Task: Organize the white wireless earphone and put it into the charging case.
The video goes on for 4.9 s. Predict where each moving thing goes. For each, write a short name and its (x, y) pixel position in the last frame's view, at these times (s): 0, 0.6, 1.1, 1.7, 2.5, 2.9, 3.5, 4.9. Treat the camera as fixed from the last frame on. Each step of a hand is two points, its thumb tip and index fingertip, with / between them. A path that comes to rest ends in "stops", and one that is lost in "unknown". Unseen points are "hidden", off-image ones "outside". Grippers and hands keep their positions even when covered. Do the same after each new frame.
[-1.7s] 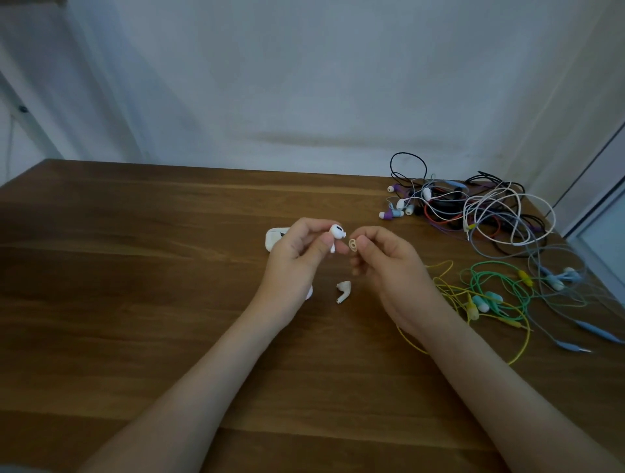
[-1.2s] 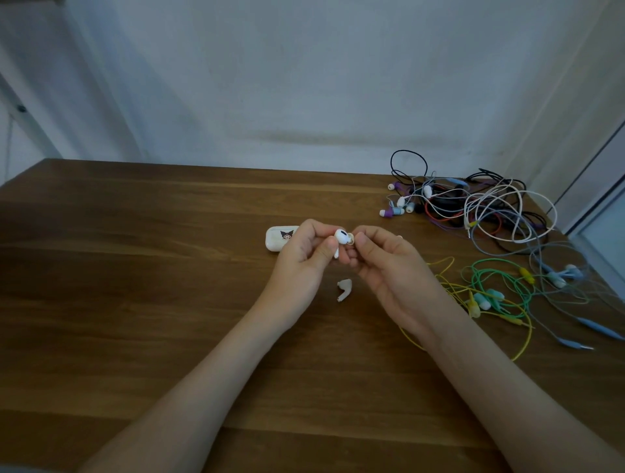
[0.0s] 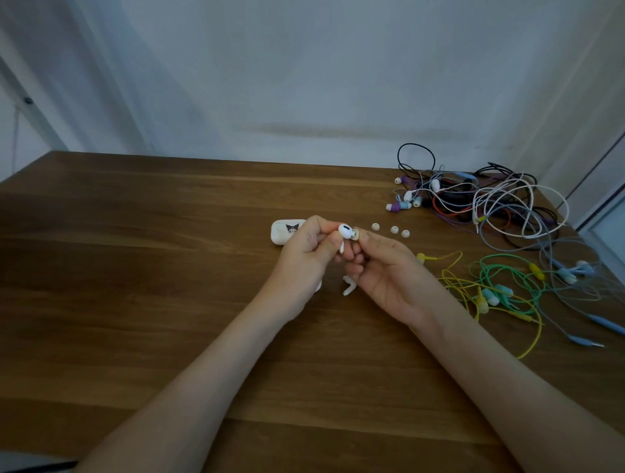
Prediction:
white silicone ear tip: (355, 234) (352, 242) (353, 240) (353, 238) (356, 238) (356, 239) (343, 230) (343, 220)
left hand: (341, 233)/(353, 237) (338, 239)/(346, 242) (335, 240)/(345, 242) (341, 235)/(350, 234) (344, 235)/(358, 238) (348, 239)/(358, 242) (337, 224)/(351, 223) (337, 220)/(348, 212)
right hand: (355, 237)/(343, 240) (353, 241)/(337, 240) (348, 244)/(346, 243) (354, 242)/(346, 233) (358, 236)/(347, 244) (358, 238)/(350, 244) (348, 251)/(344, 245) (377, 230)/(358, 214)

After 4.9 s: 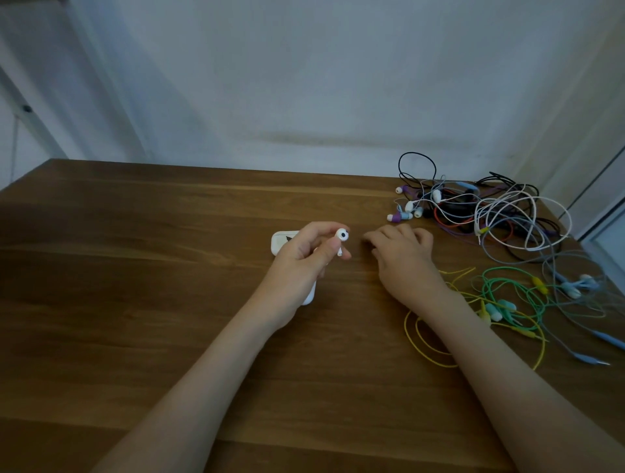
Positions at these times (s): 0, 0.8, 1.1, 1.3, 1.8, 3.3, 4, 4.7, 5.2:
white wireless earbud: (341, 238) (319, 254) (317, 253) (319, 254) (320, 255) (319, 255) (328, 261) hidden hidden
white wireless earbud: hidden (344, 246) (342, 244) (344, 247) (344, 248) (343, 247) (354, 255) (328, 248) (339, 246)
left hand: (338, 235)/(350, 226) (345, 242)/(350, 239) (342, 242)/(348, 230) (345, 245)/(355, 238) (345, 245)/(352, 243) (347, 246)/(350, 243) (354, 256)/(355, 239) (342, 242)/(336, 239) (335, 242)/(351, 232)
right hand: (378, 242)/(359, 225) (356, 241)/(346, 237) (353, 246)/(348, 239) (353, 247)/(348, 239) (357, 243)/(346, 247) (349, 247)/(342, 234) (361, 236)/(351, 240) (351, 241)/(350, 235) (350, 248)/(348, 239)

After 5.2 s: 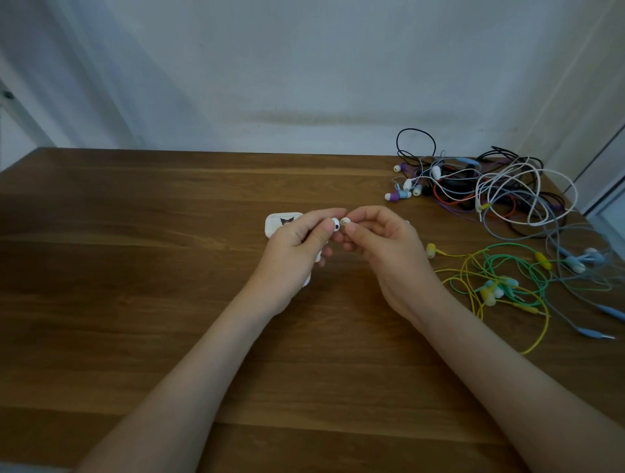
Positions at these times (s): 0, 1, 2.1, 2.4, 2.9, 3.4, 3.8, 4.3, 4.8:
white wireless earbud: (334, 225) (338, 232) (338, 233) (339, 232) (340, 233) (339, 232) (342, 229) (354, 232) (345, 230)
plain white charging case: (306, 279) (306, 279) (306, 279) (306, 279) (306, 279) (306, 279) (306, 279) (298, 256) (329, 256)
left hand: (329, 221)/(345, 210) (334, 229)/(347, 222) (339, 229)/(346, 223) (337, 228)/(346, 222) (340, 230)/(347, 222) (341, 230)/(348, 220) (341, 224)/(325, 192) (320, 242)/(278, 242) (327, 222)/(324, 243)
right hand: (345, 227)/(343, 218) (348, 230)/(340, 229) (351, 231)/(342, 230) (349, 231)/(340, 231) (349, 235)/(339, 234) (349, 232)/(345, 232) (344, 226)/(337, 219) (352, 229)/(343, 219) (335, 239)/(325, 222)

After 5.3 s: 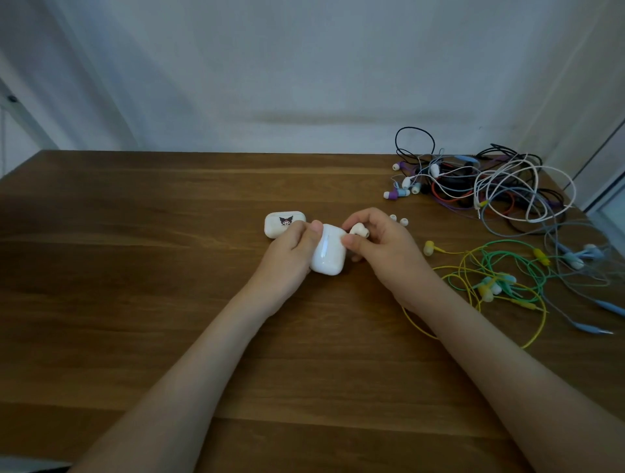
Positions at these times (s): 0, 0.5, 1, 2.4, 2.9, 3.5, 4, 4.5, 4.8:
white wireless earbud: hidden hidden hidden hidden hidden hidden hidden (314, 217) (322, 228)
white wireless earbud: (359, 230) (367, 227) (383, 209) (344, 234) (339, 246) (344, 253) (356, 239) (349, 238) (349, 239)
plain white charging case: (328, 250) (335, 244) (345, 256) (336, 265) (330, 258) (334, 257) (347, 236) stops
left hand: (319, 217)/(324, 242) (336, 231)/(330, 234) (331, 265)/(340, 260) (323, 233)/(324, 239) (318, 227)/(320, 230) (325, 229)/(329, 233) (312, 223)/(311, 211) (321, 215)/(324, 208) (328, 224)/(325, 216)
right hand: (341, 234)/(340, 224) (349, 229)/(350, 220) (364, 211)/(365, 204) (350, 236)/(335, 222) (345, 246)/(330, 238) (343, 231)/(336, 221) (361, 217)/(353, 212) (356, 218)/(347, 210) (356, 219)/(349, 211)

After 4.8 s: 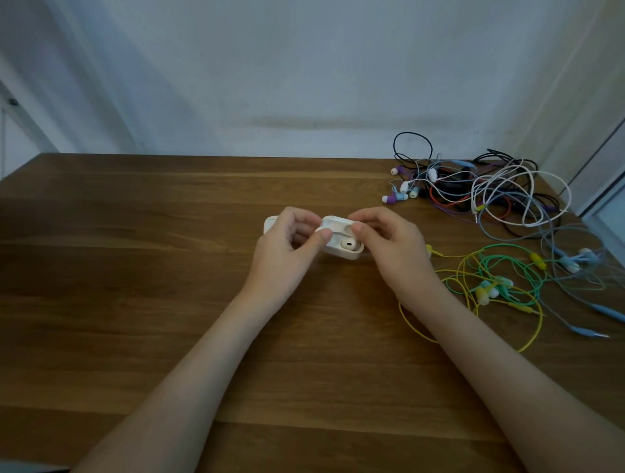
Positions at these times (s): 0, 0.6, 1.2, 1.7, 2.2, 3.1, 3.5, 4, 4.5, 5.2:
white wireless earbud: (321, 231) (325, 235) (335, 219) hidden hidden hidden hidden hidden hidden hidden
white wireless earbud: (348, 243) (348, 240) (357, 228) hidden hidden hidden hidden hidden hidden hidden
plain white charging case: (341, 239) (341, 238) (343, 229) (386, 259) (396, 245) stops
white charging case with cartoon print: (271, 224) (271, 224) (271, 224) (297, 231) (301, 225) (331, 231) (335, 228) (322, 233) (324, 238) (323, 246)
left hand: (327, 227)/(324, 219) (322, 220)/(322, 220) (340, 235)/(335, 224) (308, 222)/(309, 216) (301, 229)/(291, 211) (320, 225)/(337, 233) (325, 231)/(330, 234) (318, 224)/(320, 214) (333, 234)/(323, 226) (333, 237)/(320, 225)
right hand: (354, 223)/(348, 214) (354, 220)/(347, 213) (360, 217)/(352, 205) (365, 266)/(361, 234) (390, 222)/(378, 213) (331, 222)/(322, 230) (334, 229)/(342, 223) (326, 231)/(331, 205) (332, 226)/(330, 218) (343, 222)/(339, 229)

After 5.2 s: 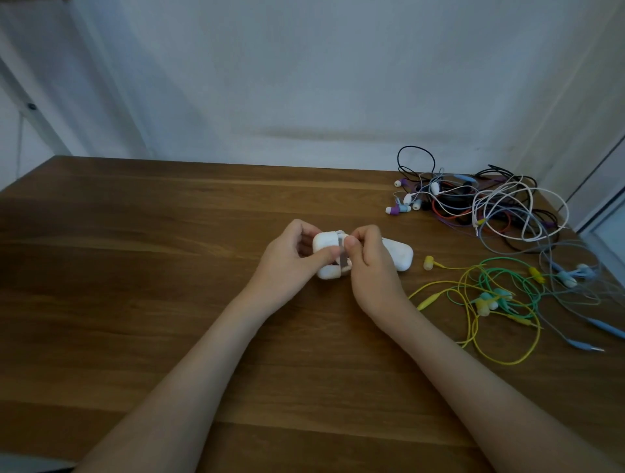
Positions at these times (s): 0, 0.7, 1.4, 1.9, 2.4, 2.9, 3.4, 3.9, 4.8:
white charging case with cartoon print: (329, 255) (307, 251) (314, 264) (314, 264) (314, 264) (314, 264) (314, 264) hidden hidden
white wireless earbud with cartoon print: (343, 237) (331, 252) (325, 235) (331, 233) (335, 240) (336, 241) (336, 238) (334, 242) (314, 238)
white silicone ear tip: (352, 345) (352, 345) (352, 345) (352, 345) (352, 345) (352, 345) (352, 345) (352, 345) (355, 326)
left hand: (339, 246)/(326, 234) (328, 236)/(325, 229) (324, 232)/(336, 220) (331, 232)/(342, 223) (335, 238)/(342, 230) (332, 240)/(344, 233) (332, 236)/(344, 231) (334, 239)/(341, 242) (328, 237)/(332, 232)
right hand: (348, 231)/(344, 238) (336, 246)/(333, 240) (344, 248)/(351, 232) (353, 234)/(340, 235) (348, 241)/(340, 237) (345, 243)/(341, 233) (345, 241)/(356, 228) (346, 244)/(364, 230) (337, 321)/(331, 305)

